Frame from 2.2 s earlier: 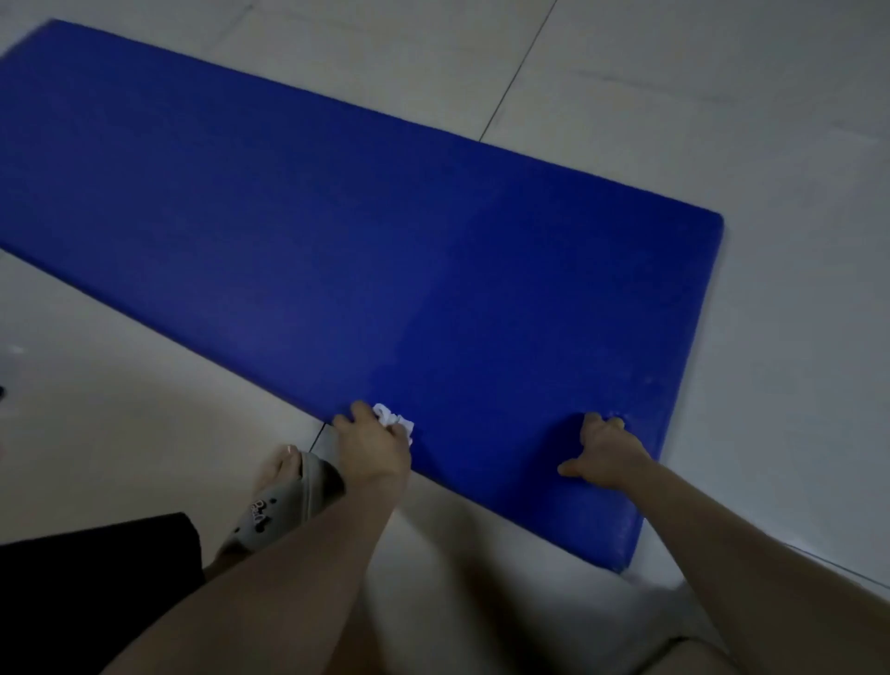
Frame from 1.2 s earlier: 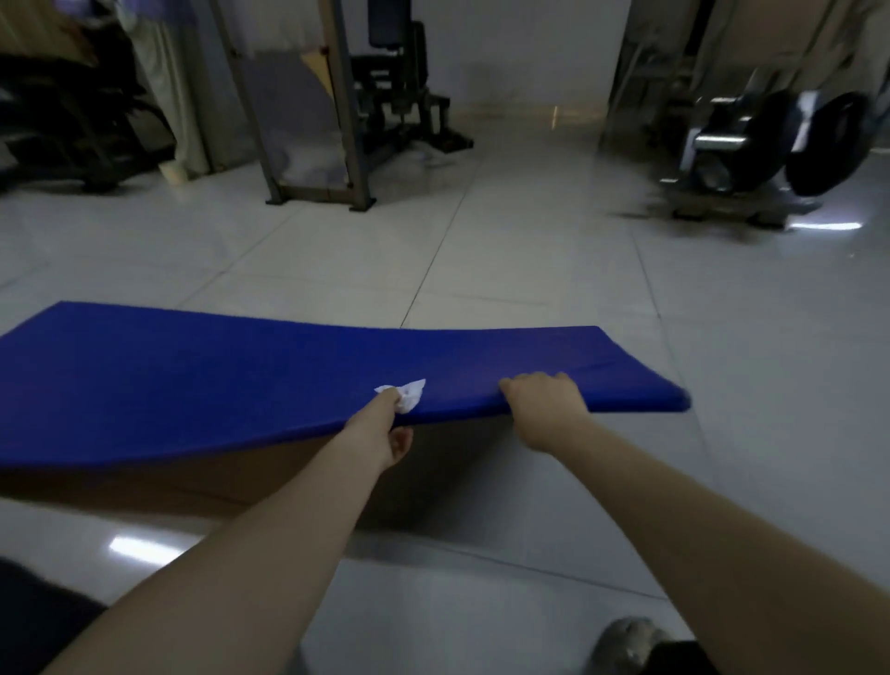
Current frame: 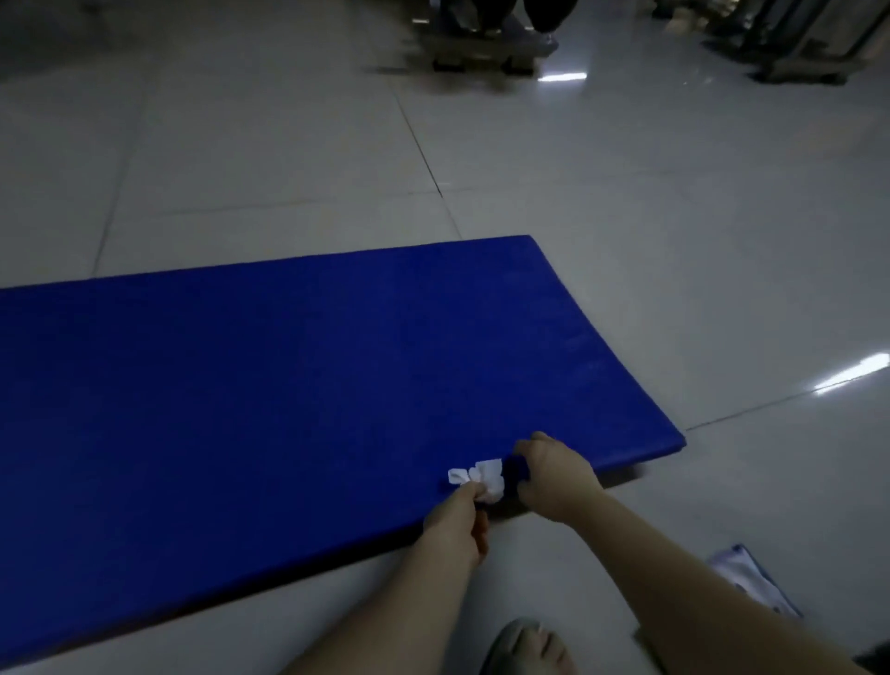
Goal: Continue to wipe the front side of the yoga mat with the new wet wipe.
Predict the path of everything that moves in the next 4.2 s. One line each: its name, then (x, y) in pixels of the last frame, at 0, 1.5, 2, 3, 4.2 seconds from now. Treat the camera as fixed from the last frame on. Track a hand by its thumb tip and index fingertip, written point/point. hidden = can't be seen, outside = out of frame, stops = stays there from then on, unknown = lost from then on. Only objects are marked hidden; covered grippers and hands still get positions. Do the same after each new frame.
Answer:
blue yoga mat: (236, 411) (233, 404) (269, 419) (284, 407) (284, 407)
crumpled white wet wipe: (481, 480) (481, 497) (555, 492) (509, 521) (525, 505)
left hand: (486, 491)/(480, 505) (327, 544)/(317, 549) (408, 562)/(399, 556) (346, 553)/(321, 493) (345, 556)/(321, 502)
right hand: (521, 480)/(518, 462) (474, 499)/(480, 501) (568, 473)/(553, 499) (507, 516)/(516, 522) (521, 496)/(529, 508)

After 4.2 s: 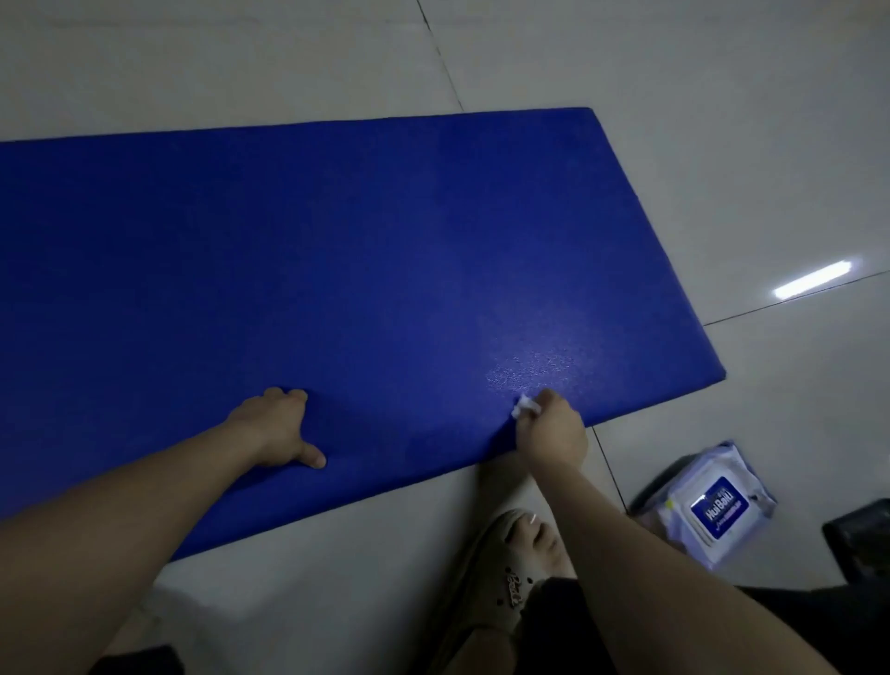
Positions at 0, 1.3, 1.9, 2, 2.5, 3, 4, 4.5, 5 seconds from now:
crumpled white wet wipe: (526, 408) (384, 400) (506, 355) (466, 356) (435, 349) (403, 343) (358, 331) (506, 292) (342, 321)
left hand: (333, 461)/(302, 405) (332, 460)/(301, 398) (333, 461)/(304, 402) (333, 460)/(303, 400) (331, 464)/(303, 404) (293, 403)/(274, 351) (295, 403)/(279, 350) stops
right hand: (522, 399)/(529, 411) (386, 399)/(391, 412) (509, 356)/(509, 363) (468, 365)/(466, 363) (441, 354)/(436, 353) (406, 342)/(408, 350) (362, 339)/(361, 335) (510, 292)/(518, 301) (355, 323)/(354, 324)

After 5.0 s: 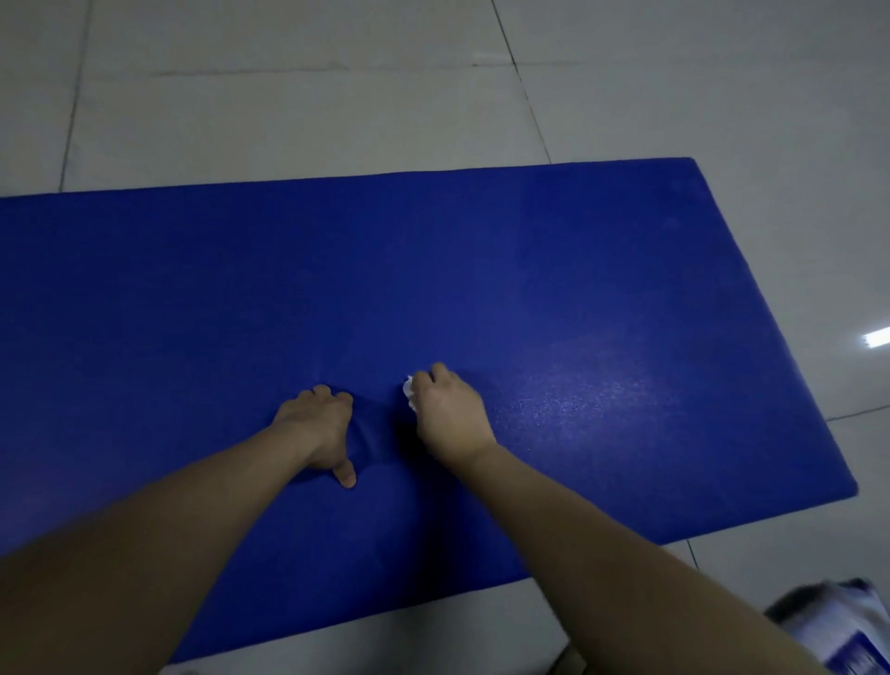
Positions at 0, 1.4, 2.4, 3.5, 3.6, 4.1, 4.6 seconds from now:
crumpled white wet wipe: (410, 391) (546, 328) (490, 303) (402, 301) (379, 310) (540, 268) (413, 278)
left hand: (358, 484)/(344, 410) (346, 411)/(337, 317) (348, 410)/(348, 284) stops
right hand: (424, 395)/(422, 394) (553, 337)/(555, 332) (494, 304)/(499, 307) (411, 324)/(412, 318) (387, 317)/(393, 320) (547, 271)/(551, 273) (419, 277)/(422, 281)

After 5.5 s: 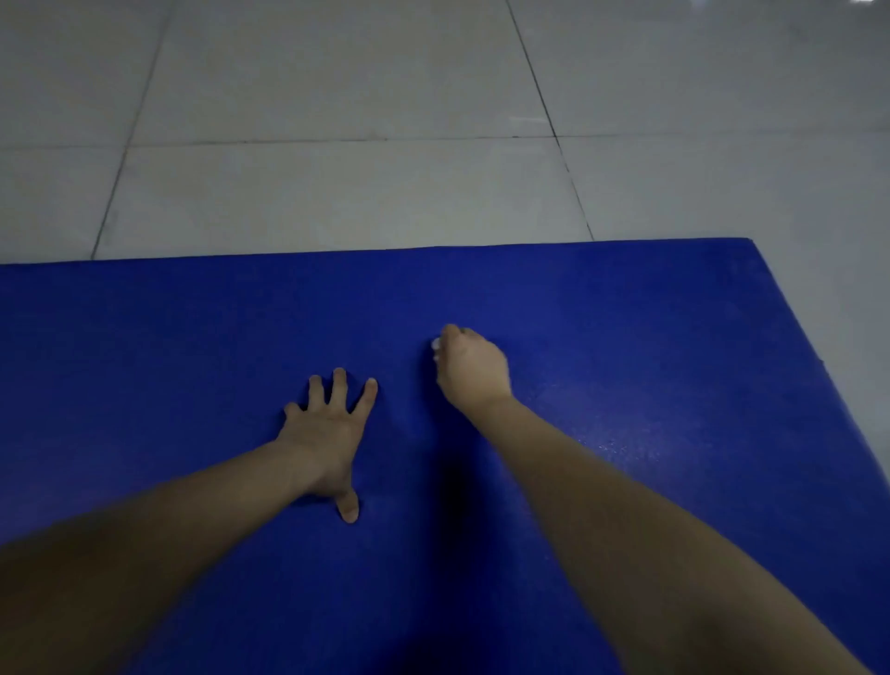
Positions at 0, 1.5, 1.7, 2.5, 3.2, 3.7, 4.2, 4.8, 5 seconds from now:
crumpled white wet wipe: (437, 347) (525, 297) (426, 309) (427, 288) (543, 262) (513, 258) (498, 248) (437, 260) (437, 260)
left hand: (359, 517)/(374, 373) (365, 453)/(356, 319) (365, 451)/(357, 318) (366, 451)/(357, 318) (364, 453)/(355, 319) (366, 451)/(355, 318) (365, 452)/(355, 319) (362, 451)/(351, 324) (402, 322)/(381, 312)
right hand: (446, 348)/(451, 349) (531, 297)/(537, 304) (436, 308)/(440, 313) (436, 290)/(441, 288) (548, 269)/(555, 268) (520, 259)/(527, 257) (506, 254)/(511, 251) (468, 360)/(509, 309) (468, 353)/(503, 307)

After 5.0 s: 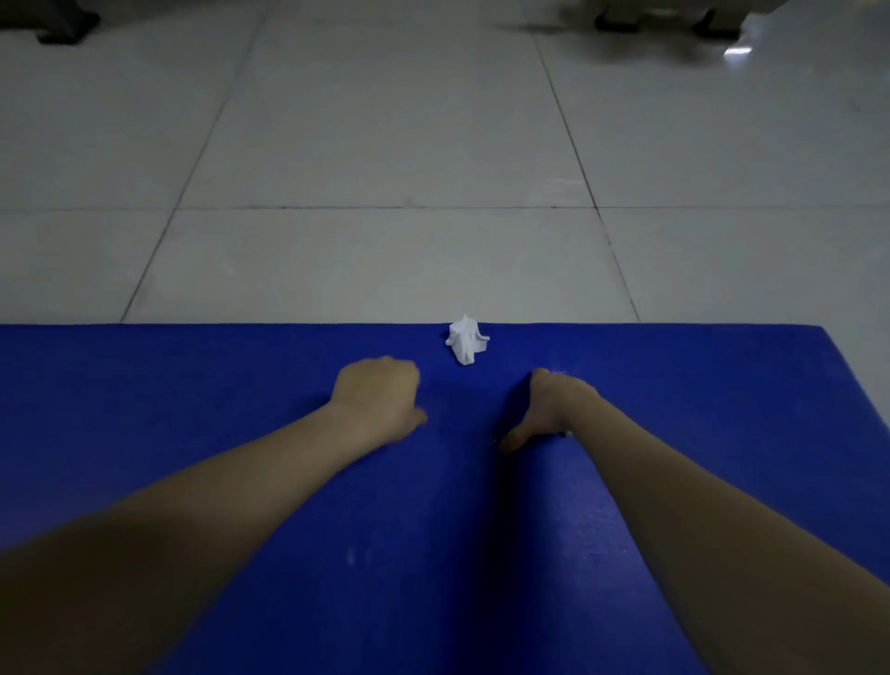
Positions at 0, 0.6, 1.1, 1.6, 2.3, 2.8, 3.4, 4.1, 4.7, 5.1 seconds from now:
crumpled white wet wipe: (466, 340) (460, 338) (338, 330) (474, 357) (420, 360) (325, 373) (481, 404) (371, 400) (327, 422) (385, 434)
left hand: (423, 411)/(401, 398) (456, 332)/(449, 335) (333, 328)/(321, 338) (468, 346)/(450, 358) (414, 348)/(401, 364) (320, 366)/(301, 382) (475, 401)/(460, 411) (363, 401)/(355, 421) (319, 431)/(306, 446) (378, 438)/(370, 453)

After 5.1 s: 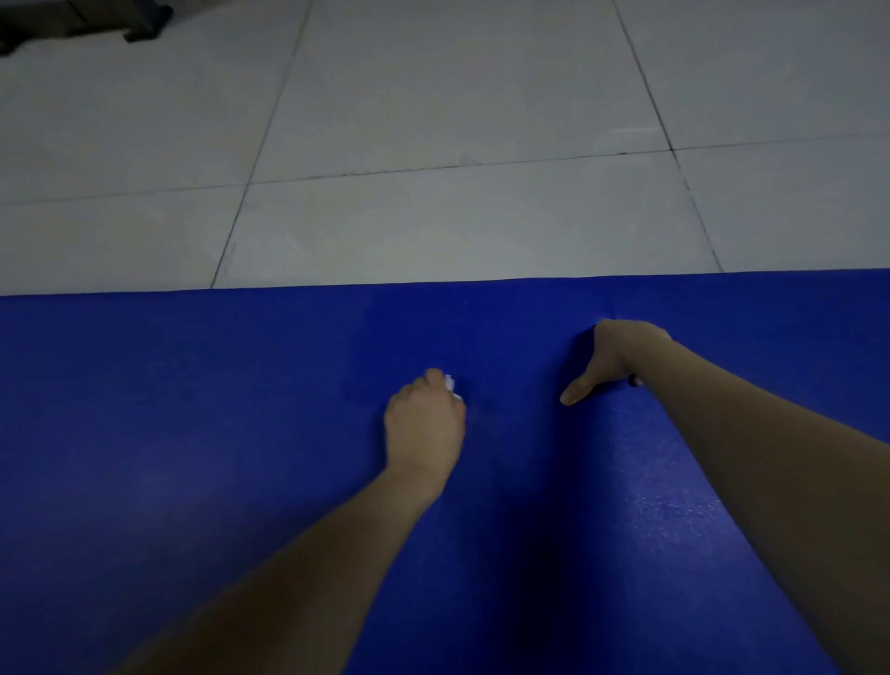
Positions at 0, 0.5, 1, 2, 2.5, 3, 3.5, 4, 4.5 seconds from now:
crumpled white wet wipe: (451, 385) (458, 407) (394, 414) (443, 448) (405, 455) (478, 478) (368, 498) (348, 512) (329, 526)
left hand: (444, 389)/(436, 403) (453, 403)/(439, 422) (391, 403)/(377, 433) (440, 439)/(426, 457) (401, 462)/(386, 478) (476, 480)/(468, 502) (359, 499)/(348, 508) (538, 530)/(534, 538) (320, 531)/(314, 542)
right hand: (557, 403)/(600, 353) (559, 402)/(605, 351) (551, 545)/(596, 451) (551, 557)/(586, 482) (551, 560)/(586, 480) (551, 560)/(585, 479) (550, 562)/(584, 481) (555, 546)/(588, 475) (552, 557)/(586, 481)

